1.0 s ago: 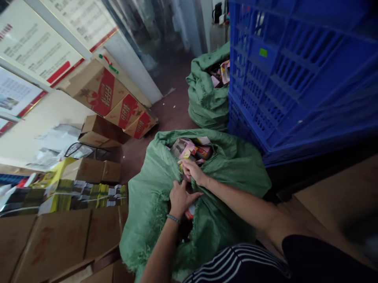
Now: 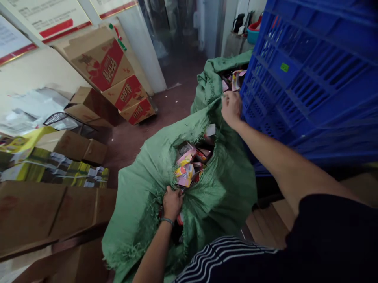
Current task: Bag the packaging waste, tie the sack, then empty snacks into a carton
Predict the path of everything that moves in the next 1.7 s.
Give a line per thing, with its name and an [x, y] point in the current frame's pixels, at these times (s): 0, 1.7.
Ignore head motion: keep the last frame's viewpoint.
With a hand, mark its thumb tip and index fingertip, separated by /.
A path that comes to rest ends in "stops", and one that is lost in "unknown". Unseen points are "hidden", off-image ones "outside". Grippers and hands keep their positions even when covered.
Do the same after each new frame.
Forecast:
green woven sack of packaging waste: [183, 193] [146, 232]
right hand: [216, 103]/[216, 102] [190, 253]/[198, 254]

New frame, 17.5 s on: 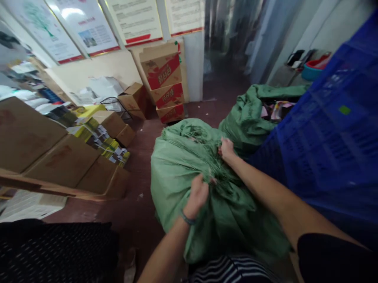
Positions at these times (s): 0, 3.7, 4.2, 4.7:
green woven sack of packaging waste: [210, 193] [216, 184] [222, 181] [227, 181]
left hand: [211, 182]/[216, 183] [210, 152]/[218, 161] [220, 149]/[215, 151] [224, 162]/[219, 159]

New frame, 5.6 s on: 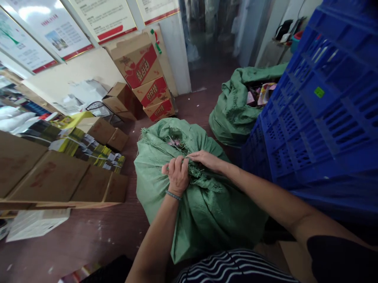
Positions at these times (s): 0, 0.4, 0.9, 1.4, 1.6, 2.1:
left hand: [185, 164]/[188, 159] [188, 169]/[187, 161] [187, 168]/[189, 165] [188, 171]/[192, 168] [185, 168]/[187, 166] [196, 172]/[195, 175]
right hand: [187, 159]/[184, 162] [196, 161]/[185, 167] [193, 154]/[188, 155] [181, 155]/[191, 161] [181, 159]/[191, 164] [187, 153]/[190, 156]

